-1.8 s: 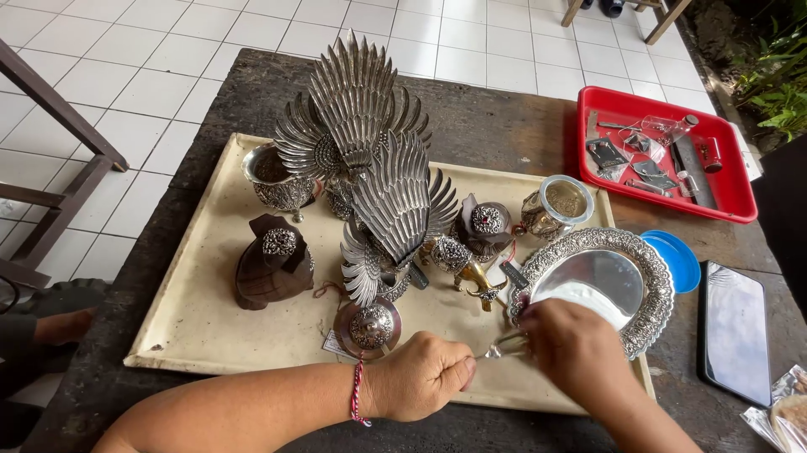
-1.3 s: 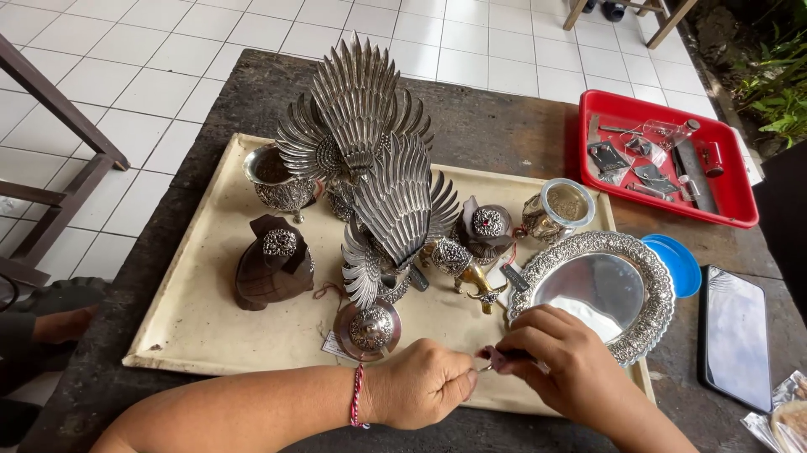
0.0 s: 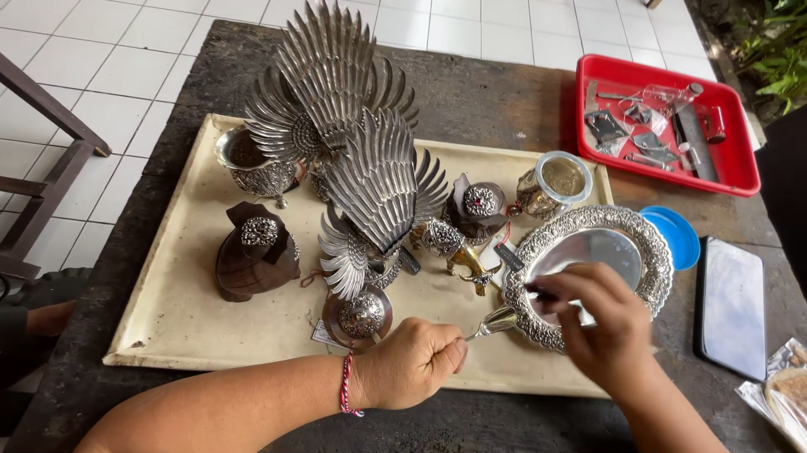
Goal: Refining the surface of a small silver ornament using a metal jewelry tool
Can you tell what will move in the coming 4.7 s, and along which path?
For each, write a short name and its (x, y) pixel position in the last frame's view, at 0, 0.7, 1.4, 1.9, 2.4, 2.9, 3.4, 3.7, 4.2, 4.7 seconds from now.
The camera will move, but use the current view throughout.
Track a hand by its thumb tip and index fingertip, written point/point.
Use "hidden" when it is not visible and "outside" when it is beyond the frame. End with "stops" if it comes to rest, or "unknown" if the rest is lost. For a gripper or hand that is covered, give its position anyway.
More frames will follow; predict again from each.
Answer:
small silver spoon-shaped ornament: (492, 323) (483, 334) (474, 340) (492, 320) (488, 337) (469, 339) (470, 347) (472, 354) (487, 342) (478, 353)
maroon polishing cloth: (542, 294) (496, 320) (488, 330) (550, 288) (509, 315) (482, 335) (485, 339) (486, 349) (518, 322) (489, 344)
left hand: (464, 344)/(450, 370) (464, 345)/(445, 373) (462, 349)/(447, 377) (463, 343)/(451, 372) (472, 353)/(467, 374) (471, 346)/(459, 373) (470, 356)/(460, 377) (471, 360)/(461, 381) (468, 355)/(450, 377) (469, 359)/(452, 375)
right hand: (560, 292)/(544, 281) (490, 322)/(515, 326) (481, 338)/(488, 316) (564, 289)/(545, 283) (501, 323)/(514, 329) (477, 345)/(472, 310) (479, 342)/(476, 316) (492, 357)/(483, 328) (509, 321)/(521, 317) (483, 344)/(498, 334)

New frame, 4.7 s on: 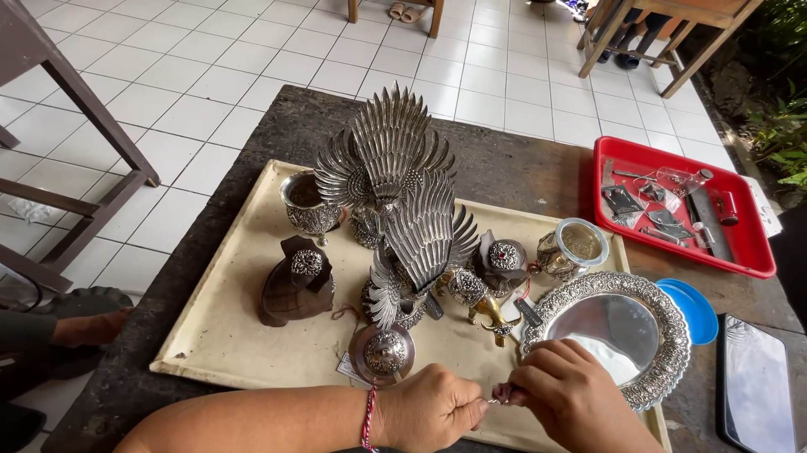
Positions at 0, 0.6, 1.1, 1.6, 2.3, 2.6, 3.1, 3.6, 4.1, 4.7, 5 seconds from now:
small silver spoon-shaped ornament: (496, 400) (505, 403) (507, 397) (494, 398) (493, 397) (510, 390) (492, 401) (508, 401) (495, 395) (493, 394) (507, 393)
maroon polishing cloth: (507, 393) (514, 389) (516, 377) (504, 388) (500, 387) (564, 353) (493, 389) (531, 384) (497, 377) (492, 377) (536, 352)
left hand: (487, 405)/(468, 421) (488, 408)/(466, 427) (487, 406)/(464, 423) (484, 404)/(459, 419) (485, 405)/(462, 421) (487, 402)/(454, 415) stops
right hand: (501, 392)/(516, 384) (515, 392)/(532, 391) (515, 383)/(538, 388) (503, 383)/(510, 379) (498, 388)/(517, 385) (568, 351)/(566, 354) (496, 401)/(494, 380) (528, 385)/(534, 382) (500, 379)/(509, 377) (495, 380)/(504, 373) (544, 357)/(544, 354)

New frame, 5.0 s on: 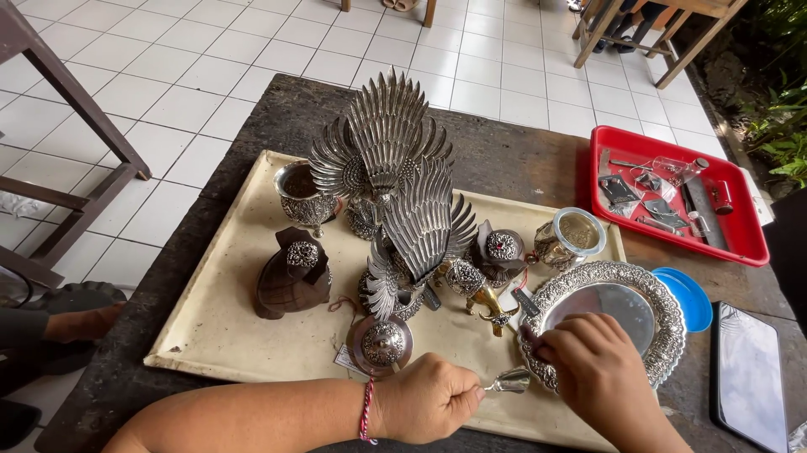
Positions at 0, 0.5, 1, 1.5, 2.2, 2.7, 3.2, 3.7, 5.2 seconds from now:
small silver spoon-shaped ornament: (506, 383) (486, 386) (484, 382) (498, 386) (493, 388) (485, 383) (487, 389) (490, 389) (502, 378)
maroon polishing cloth: (535, 342) (490, 375) (486, 371) (507, 369) (500, 372) (486, 372) (500, 385) (506, 383) (511, 365)
right hand: (542, 346)/(543, 344) (496, 372)/(501, 367) (491, 383)/(488, 354) (512, 375)/(528, 373) (502, 375)/(519, 376) (491, 380)/(485, 355) (494, 390)/(504, 384) (499, 391)/(515, 382) (519, 376)/(505, 351)

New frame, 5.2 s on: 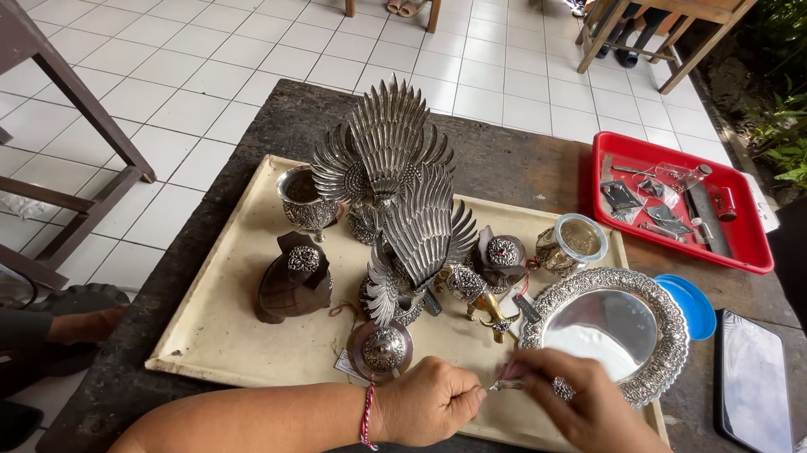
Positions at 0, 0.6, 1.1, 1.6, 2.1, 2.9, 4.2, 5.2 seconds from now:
small silver spoon-shaped ornament: (502, 385) (497, 411) (499, 400) (509, 397) (494, 407) (490, 404) (508, 389) (486, 396)
maroon polishing cloth: (511, 372) (510, 416) (516, 394) (537, 392) (501, 417) (497, 412) (561, 359) (492, 406)
left hand: (482, 393)/(452, 408) (487, 415)/(451, 422) (487, 405)/(457, 418) (484, 405)/(450, 421) (484, 412)/(449, 419) (485, 406)/(450, 419) (482, 400)/(445, 413) (480, 398)/(449, 413)
right hand: (519, 384)/(506, 358) (507, 412)/(507, 413) (528, 399)/(508, 371) (540, 391)/(534, 404) (498, 410)/(499, 403) (492, 405)/(495, 398) (568, 359)/(565, 354) (489, 395)/(495, 392)

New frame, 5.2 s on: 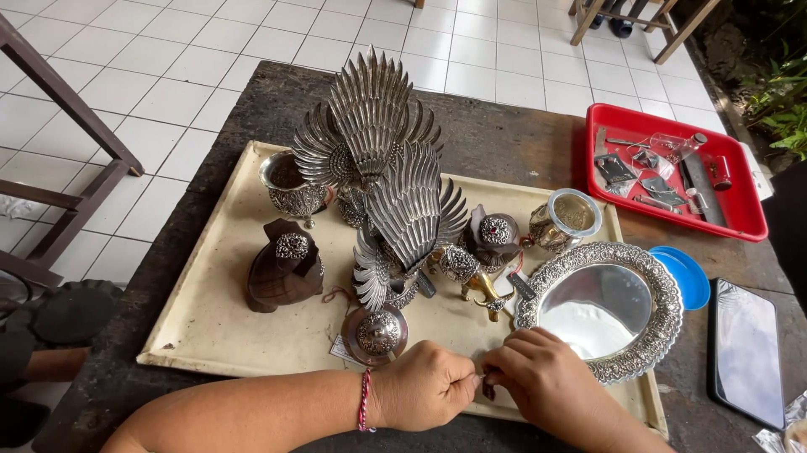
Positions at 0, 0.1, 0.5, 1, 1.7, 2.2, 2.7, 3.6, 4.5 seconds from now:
small silver spoon-shaped ornament: (483, 375) (485, 380) (501, 363) (494, 346) (489, 356) (483, 354) (497, 333) (505, 346) (507, 363)
maroon polishing cloth: (489, 385) (496, 388) (542, 343) (514, 334) (502, 349) (503, 336) (611, 293) (558, 322) (532, 318)
left hand: (477, 377)/(446, 394) (479, 382)/(445, 397) (476, 374)/(442, 393) (480, 363)/(470, 387) (475, 365)/(468, 390) (473, 363)/(467, 386) (468, 352)/(463, 384) (474, 359)/(482, 380) (471, 369)/(465, 394)
right hand: (486, 374)/(492, 371) (487, 374)/(498, 379) (565, 335)/(546, 343) (510, 337)/(511, 330) (507, 340)/(500, 331) (495, 346)/(500, 350) (603, 300)/(590, 293) (558, 329)/(542, 296) (542, 317)/(530, 314)

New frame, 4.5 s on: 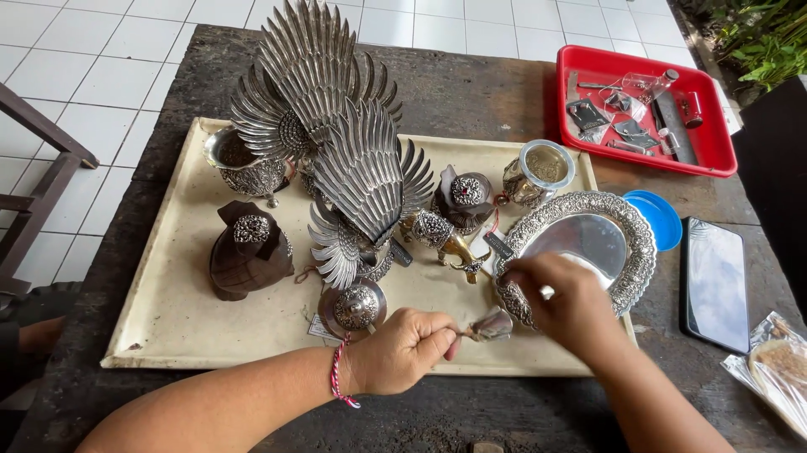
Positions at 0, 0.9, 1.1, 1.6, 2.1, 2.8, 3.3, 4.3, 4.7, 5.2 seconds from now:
small silver spoon-shaped ornament: (487, 327) (457, 334) (479, 336) (478, 329) (476, 305) (481, 315) (473, 339) (465, 334) (461, 332) (478, 310)
maroon polishing cloth: (509, 279) (481, 337) (503, 336) (505, 326) (507, 318) (521, 276) (491, 324) (469, 328) (480, 325) (545, 256)
left hand: (451, 337)/(447, 362) (455, 336)/(427, 355) (454, 338)/(448, 364) (452, 332)/(447, 358) (447, 315)/(443, 341) (450, 327)/(443, 354) (455, 339)/(426, 361) (449, 330)/(444, 358) (453, 331)/(438, 359) (448, 321)/(446, 350)
right hand: (519, 277)/(507, 275) (456, 358)/(498, 337) (488, 351)/(494, 344) (492, 326)/(495, 332) (509, 328)/(486, 278) (532, 281)/(529, 282) (490, 327)/(485, 339) (461, 337)/(474, 315) (473, 330)/(479, 321) (558, 271)/(560, 246)

